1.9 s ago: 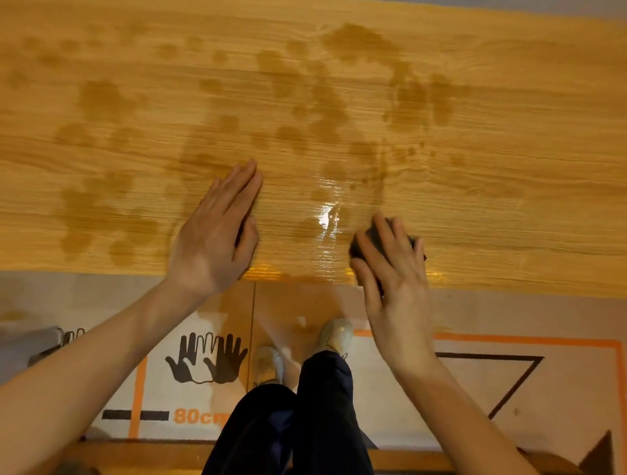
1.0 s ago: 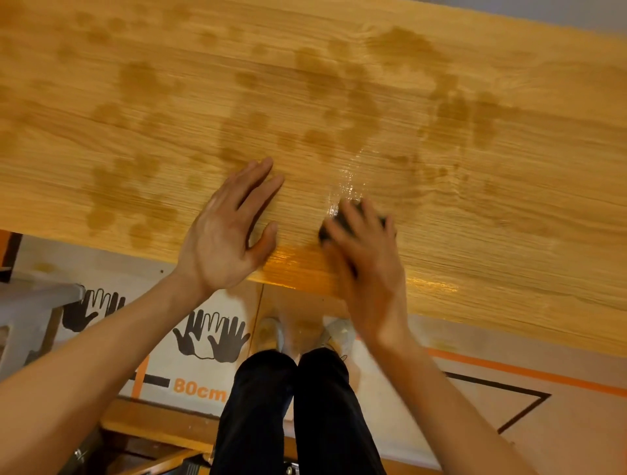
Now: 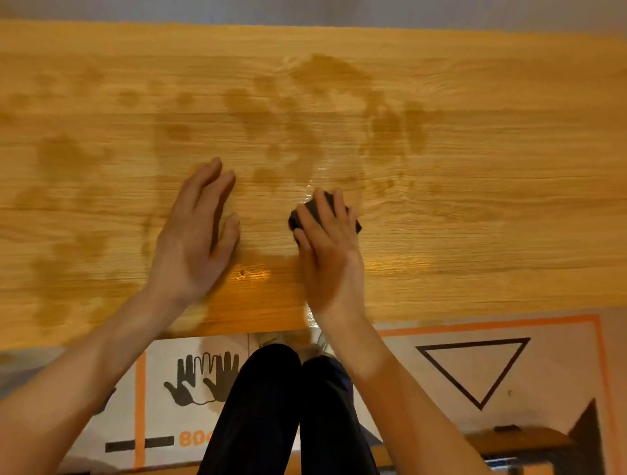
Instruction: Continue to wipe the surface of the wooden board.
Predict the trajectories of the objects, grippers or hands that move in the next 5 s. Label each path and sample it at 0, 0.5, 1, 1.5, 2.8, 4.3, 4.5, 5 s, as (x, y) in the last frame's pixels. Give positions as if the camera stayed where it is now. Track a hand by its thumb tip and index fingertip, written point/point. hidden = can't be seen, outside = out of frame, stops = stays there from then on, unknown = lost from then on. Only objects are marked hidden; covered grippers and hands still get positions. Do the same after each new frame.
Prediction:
dark gray cleaning cloth: (323, 215) (399, 200) (453, 198) (286, 210) (357, 153) (383, 112) (340, 114) (278, 96)
left hand: (232, 210)/(226, 174) (234, 199)/(226, 161) (233, 196)/(226, 160) (233, 195)/(226, 157) (236, 149)/(227, 116) (240, 121)/(230, 93) stops
right hand: (304, 228)/(306, 206) (378, 203)/(377, 190) (442, 195)/(447, 179) (268, 229)/(263, 202) (341, 172)/(339, 144) (365, 129)/(366, 106) (339, 140)/(331, 110) (258, 123)/(259, 90)

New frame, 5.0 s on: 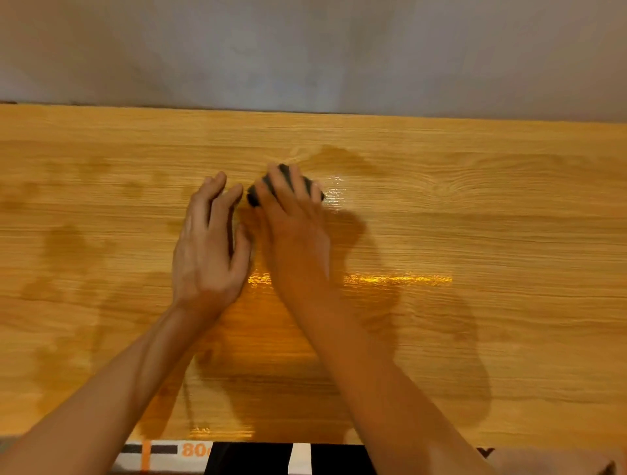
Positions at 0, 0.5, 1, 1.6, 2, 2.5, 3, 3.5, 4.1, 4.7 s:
dark gray cleaning cloth: (284, 188) (467, 127) (421, 124) (364, 192) (334, 165) (308, 168) (364, 108) (348, 111) (342, 111) hidden
left hand: (240, 222)/(235, 187) (240, 223)/(234, 187) (238, 223)/(233, 188) (241, 223)/(237, 192) (243, 224)/(239, 192) (244, 223)/(239, 191) (244, 223)/(236, 189) (241, 222)/(234, 190) (174, 210)/(177, 180) (100, 207)/(91, 171)
right hand: (262, 215)/(264, 182) (453, 132)/(460, 106) (407, 130)/(410, 103) (347, 206)/(350, 173) (317, 179)/(320, 145) (292, 179)/(296, 143) (360, 106)/(369, 105) (360, 91)/(369, 104) (342, 96)/(351, 115) (76, 84)/(105, 91)

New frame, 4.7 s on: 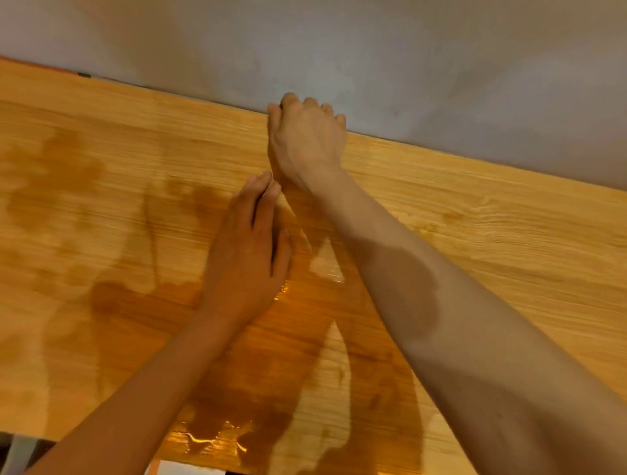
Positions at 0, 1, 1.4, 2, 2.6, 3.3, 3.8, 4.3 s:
dark gray cleaning cloth: hidden (452, 152) (407, 168) (344, 165) (377, 196) (480, 265) (370, 263) (314, 263)
left hand: (282, 224)/(272, 184) (282, 223)/(273, 184) (282, 224)/(273, 183) (281, 223)/(272, 183) (281, 223)/(272, 182) (259, 273)/(243, 229) stops
right hand: (280, 96)/(288, 103) (440, 157)/(450, 130) (394, 177)/(397, 145) (328, 181)/(331, 148) (362, 213)/(365, 179) (460, 277)/(468, 244) (350, 285)/(348, 252) (292, 284)/(287, 252)

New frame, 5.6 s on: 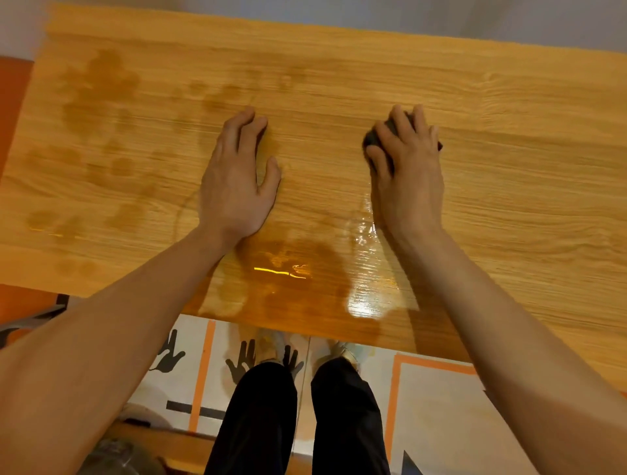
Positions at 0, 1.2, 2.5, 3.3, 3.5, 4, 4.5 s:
dark gray cleaning cloth: (399, 137) (298, 236) (446, 300) (276, 275) (374, 304) (328, 306) (324, 319)
left hand: (272, 155)/(259, 119) (217, 212)/(206, 175) (217, 210)/(205, 174) (219, 211)/(207, 171) (217, 238)/(208, 197) (214, 250)/(209, 208) (214, 251)/(207, 210)
right hand: (377, 144)/(381, 123) (271, 251)/(271, 230) (426, 291)/(440, 273) (253, 291)/(253, 271) (351, 310)/(350, 285) (311, 321)/(307, 296) (322, 341)/(318, 296)

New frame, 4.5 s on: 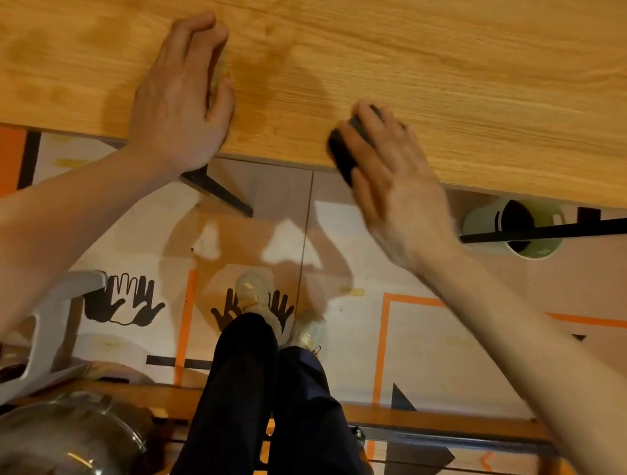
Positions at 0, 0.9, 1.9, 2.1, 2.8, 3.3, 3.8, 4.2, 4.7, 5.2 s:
dark gray cleaning cloth: (359, 145) (312, 154) (274, 146) (170, 130) (120, 125) (257, 136) (222, 135) (182, 107) (150, 98) (129, 60)
left hand: (226, 70)/(215, 26) (225, 71)/(216, 28) (85, 41)/outside (77, 36)/outside (81, 39)/outside (68, 39)/outside (58, 37)/outside (67, 40)/outside (67, 40)/outside (69, 40)/outside
right hand: (358, 168)/(351, 121) (309, 177)/(304, 146) (275, 162)/(250, 145) (161, 146)/(145, 136) (137, 150)/(98, 120) (229, 138)/(254, 104) (198, 146)/(205, 107) (159, 112)/(170, 73) (124, 107)/(136, 75) (95, 65)/(113, 44)

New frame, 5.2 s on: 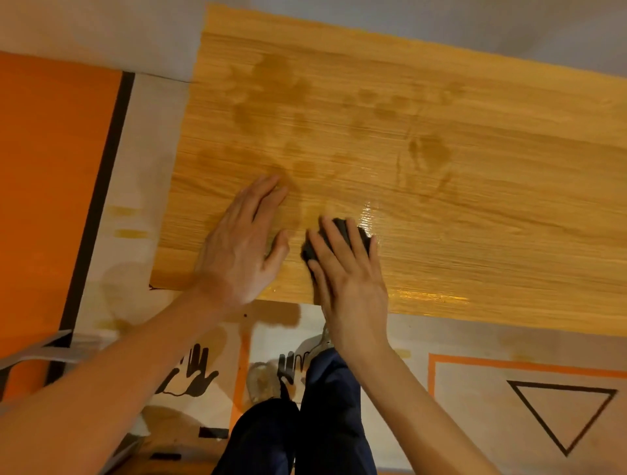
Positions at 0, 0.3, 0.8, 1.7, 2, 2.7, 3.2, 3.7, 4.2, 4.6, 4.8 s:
dark gray cleaning cloth: (336, 245) (406, 232) (399, 213) (469, 220) (473, 134) (415, 183) (384, 149) (348, 117) (443, 155) (396, 120) (425, 118)
left hand: (285, 228)/(280, 186) (287, 231)/(281, 190) (288, 235)/(277, 191) (286, 140)/(275, 110) (288, 140)/(278, 108) (288, 141)/(279, 107) (288, 143)/(277, 108) (284, 139)/(279, 106) (284, 139)/(278, 102) (286, 142)/(279, 109) (289, 141)/(282, 108)
right hand: (315, 254)/(314, 227) (390, 244)/(390, 214) (386, 231)/(382, 203) (450, 235)/(445, 204) (458, 140)/(462, 118) (401, 192)/(396, 167) (367, 161)/(366, 136) (331, 126)/(332, 102) (430, 158)/(439, 137) (382, 132)/(385, 107) (407, 123)/(415, 103)

